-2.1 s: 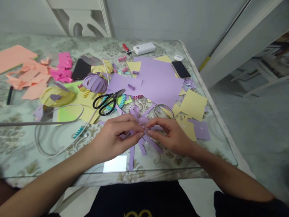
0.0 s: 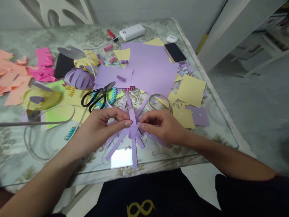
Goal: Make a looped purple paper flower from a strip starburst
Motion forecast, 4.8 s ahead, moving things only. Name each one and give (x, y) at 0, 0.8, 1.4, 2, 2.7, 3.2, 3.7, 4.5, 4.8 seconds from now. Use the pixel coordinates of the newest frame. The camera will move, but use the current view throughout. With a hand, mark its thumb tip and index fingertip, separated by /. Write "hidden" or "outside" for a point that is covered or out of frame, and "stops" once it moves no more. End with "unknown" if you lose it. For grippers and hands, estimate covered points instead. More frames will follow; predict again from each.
left hand: (131, 123)/(129, 123) (134, 126)/(134, 125) (135, 125)/(134, 124) (136, 127)/(133, 124) (137, 126)/(133, 125) (135, 127)/(134, 129) (135, 128)/(134, 131) stops

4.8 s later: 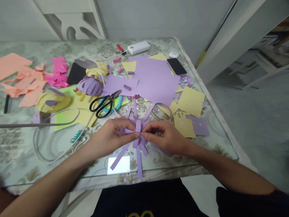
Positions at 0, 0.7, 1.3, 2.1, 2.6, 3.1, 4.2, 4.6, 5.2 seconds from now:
purple paper strip starburst: (138, 135) (137, 128) stops
black-handled scissors: (106, 103) (106, 103) (106, 102) (103, 95) (110, 96) (116, 99) (118, 102) stops
left hand: (140, 134)/(136, 136) (136, 123)/(133, 124) (107, 105)/(104, 99) (103, 99)/(97, 94) (111, 103)/(106, 95) (114, 106)/(111, 99) (117, 109)/(114, 102) stops
right hand: (143, 136)/(141, 137) (144, 130)/(141, 129) (156, 116)/(156, 98) (159, 110)/(156, 97) (160, 107)/(155, 104) (157, 108)/(154, 102) (158, 107)/(160, 103) stops

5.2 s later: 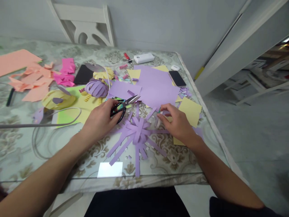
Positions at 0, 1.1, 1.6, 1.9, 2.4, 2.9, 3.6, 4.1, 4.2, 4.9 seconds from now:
black-handled scissors: (122, 105) (122, 106) (122, 106) (122, 106) (122, 106) (122, 110) (127, 122) (126, 123) stops
thin roll of tape: (159, 119) (159, 119) (159, 119) (158, 118) (156, 115) (158, 112) (154, 124) (152, 124) stops
left hand: (121, 112)/(118, 106) (121, 112)/(119, 106) (121, 112)/(119, 106) (121, 112)/(119, 106) (121, 112)/(119, 106) (125, 114)/(121, 110) (123, 125)/(120, 127) (123, 126)/(121, 127) (123, 126)/(121, 128) (126, 126)/(125, 128)
right hand: (159, 114)/(160, 112) (157, 114)/(159, 111) (158, 113)/(160, 111) (158, 112)/(160, 111) (153, 120)/(155, 107) (155, 120)/(159, 104) (155, 133)/(152, 113) (154, 132)/(149, 116) (154, 131)/(149, 116) (153, 132)/(146, 117)

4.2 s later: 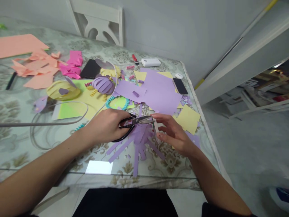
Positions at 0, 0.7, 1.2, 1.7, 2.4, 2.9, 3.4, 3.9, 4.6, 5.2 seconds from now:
black-handled scissors: (131, 123) (132, 124) (132, 124) (122, 102) (118, 102) (117, 104) stops
thin roll of tape: (156, 127) (155, 127) (154, 129) (165, 118) (164, 121) stops
small white piece of tape: hidden hidden hidden hidden (153, 118) (143, 121) (141, 128) (140, 125) (142, 126) (142, 128)
left hand: (127, 125)/(124, 127) (130, 125)/(128, 127) (129, 125)/(128, 124) (120, 106)/(118, 105) (119, 103)/(118, 102) (141, 126)/(140, 125) (141, 128)/(138, 131) (140, 134)/(136, 129) (141, 134)/(140, 131) (142, 136)/(139, 129)
right hand: (157, 134)/(154, 118) (156, 134)/(152, 119) (157, 136)/(155, 127) (162, 123)/(164, 109) (163, 134)/(153, 118) (158, 150)/(143, 122) (151, 142)/(146, 120) (146, 134)/(149, 129) (144, 141)/(149, 134) (145, 136)/(150, 133)

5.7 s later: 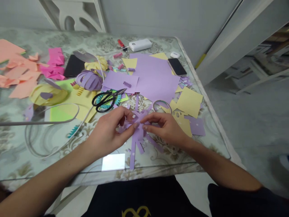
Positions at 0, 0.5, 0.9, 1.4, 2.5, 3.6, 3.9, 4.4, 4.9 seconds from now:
small white piece of tape: (134, 116) (140, 124) (140, 124) (140, 124) (143, 120) (141, 122) (141, 122) (138, 123) hidden
left hand: (134, 125)/(131, 123) (139, 127)/(136, 131) (139, 127)/(136, 132) (137, 127)/(135, 131) (136, 121)/(126, 132) (142, 125)/(139, 130) (141, 124)/(137, 129) (138, 125)/(133, 129) (141, 126)/(139, 130)

